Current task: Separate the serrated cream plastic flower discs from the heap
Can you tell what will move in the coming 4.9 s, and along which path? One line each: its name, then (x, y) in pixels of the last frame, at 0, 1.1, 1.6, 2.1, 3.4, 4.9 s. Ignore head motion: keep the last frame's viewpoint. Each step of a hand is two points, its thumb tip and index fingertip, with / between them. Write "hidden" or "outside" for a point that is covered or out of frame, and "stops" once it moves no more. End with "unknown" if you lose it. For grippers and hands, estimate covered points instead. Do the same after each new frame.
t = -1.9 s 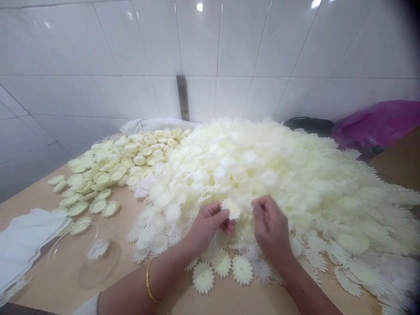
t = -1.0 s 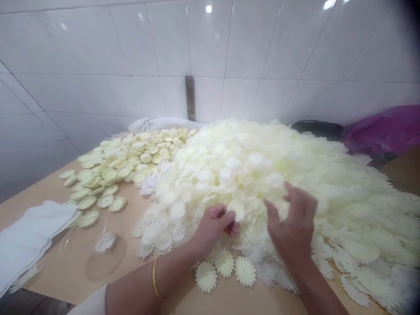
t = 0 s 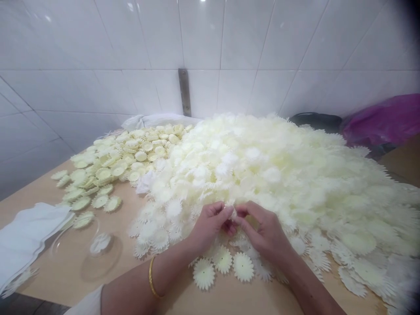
serrated cream flower disc: hidden (246, 204) (292, 195) hidden hidden hidden
right hand: (240, 215)/(236, 219) (257, 203)/(258, 214) (296, 193)/(295, 195) (233, 219)/(236, 219) (240, 217)/(233, 212) (246, 211)/(237, 212)

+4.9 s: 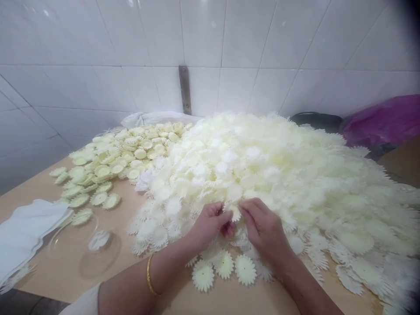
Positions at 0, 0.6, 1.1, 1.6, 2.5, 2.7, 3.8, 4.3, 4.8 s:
left hand: (236, 210)/(232, 221) (229, 203)/(235, 224) (231, 204)/(233, 223) (238, 218)/(235, 221) (235, 215)/(232, 219) (237, 213)/(234, 217) (236, 211)/(234, 220) (233, 206)/(234, 221) (237, 211)/(238, 221)
right hand: (246, 210)/(237, 210) (240, 219)/(234, 224) (244, 223)/(237, 230) (244, 221)/(237, 228) (241, 212)/(240, 221) (240, 212)/(238, 221) (268, 201)/(267, 198) (246, 220)/(237, 225) (245, 219)/(239, 226)

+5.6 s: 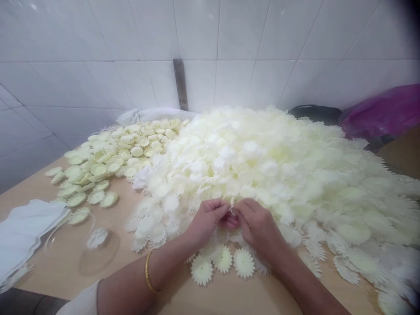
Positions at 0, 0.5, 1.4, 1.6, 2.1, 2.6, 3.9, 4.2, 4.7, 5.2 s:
left hand: (233, 205)/(235, 214) (233, 205)/(234, 215) (236, 209)/(236, 215) (234, 208)/(235, 212) (236, 210)/(236, 214) (235, 210)/(231, 213) (234, 203)/(233, 211) (233, 203)/(226, 214) (228, 211)/(227, 204) (233, 202)/(231, 208)
right hand: (242, 213)/(237, 221) (240, 211)/(236, 221) (242, 209)/(240, 217) (239, 208)/(237, 213) (242, 214)/(236, 222) (235, 213)/(232, 220) (242, 206)/(238, 214) (245, 205)/(242, 213) (251, 199)/(246, 205) (244, 204)/(237, 209)

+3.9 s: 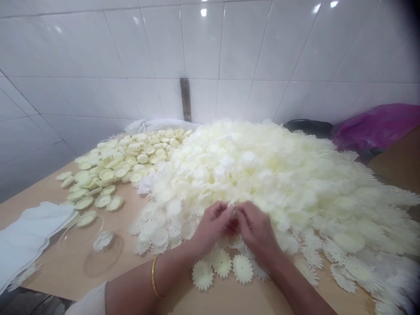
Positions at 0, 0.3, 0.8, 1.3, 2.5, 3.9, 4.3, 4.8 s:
stack of serrated cream flower discs: (232, 208) (233, 211) (225, 214) (231, 209) stops
left hand: (234, 207)/(233, 216) (233, 208)/(226, 219) (228, 215)/(227, 209) (233, 207)/(231, 213) (233, 214)/(237, 219) (230, 209)/(224, 222) (233, 209)/(222, 222) (230, 204)/(226, 225)
right hand: (241, 211)/(237, 218) (244, 210)/(242, 217) (250, 204)/(245, 210) (243, 209)/(236, 214) (239, 214)/(232, 215) (244, 217)/(231, 212) (240, 215)/(232, 210) (237, 215)/(230, 220)

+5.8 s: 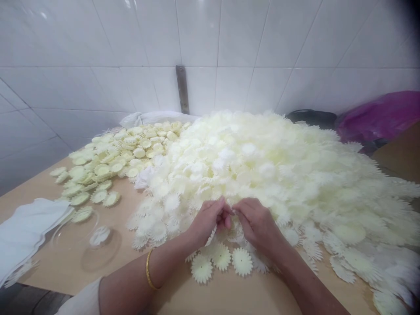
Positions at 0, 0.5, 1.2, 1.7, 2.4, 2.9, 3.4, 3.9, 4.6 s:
stack of serrated cream flower discs: (232, 209) (231, 204) (224, 198) (231, 203) (235, 202) (234, 204) (231, 202) (242, 200) (231, 203)
left hand: (225, 195)/(235, 218) (234, 204)/(229, 215) (227, 198)/(220, 209) (232, 203)/(233, 204) (235, 205)/(234, 202) (231, 201)/(231, 207) (232, 206)/(224, 215) (231, 199)/(232, 202) (236, 205)/(228, 215)
right hand: (241, 211)/(233, 217) (239, 208)/(236, 208) (255, 196)/(253, 197) (245, 208)/(234, 205) (246, 206)/(238, 206) (248, 208)/(238, 204) (246, 205)/(237, 195) (257, 194)/(261, 210) (238, 205)/(241, 216)

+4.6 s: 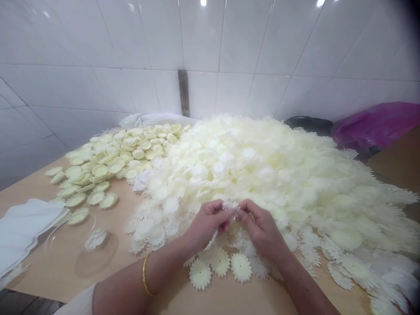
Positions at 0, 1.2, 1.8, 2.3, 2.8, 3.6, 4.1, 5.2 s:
stack of serrated cream flower discs: (231, 207) (228, 212) (231, 215) (234, 213) (233, 213) (232, 211) (230, 208) (236, 214)
left hand: (236, 209)/(228, 220) (230, 203)/(225, 224) (229, 202)/(231, 225) (231, 216)/(233, 224) (233, 221)/(233, 221) (233, 216)/(231, 221) (234, 208)/(228, 224) (238, 204)/(236, 214)
right hand: (239, 209)/(241, 220) (238, 216)/(234, 225) (246, 222)/(237, 228) (244, 218)/(240, 224) (243, 217)/(239, 224) (242, 213)/(237, 219) (263, 201)/(261, 193) (242, 215)/(239, 221)

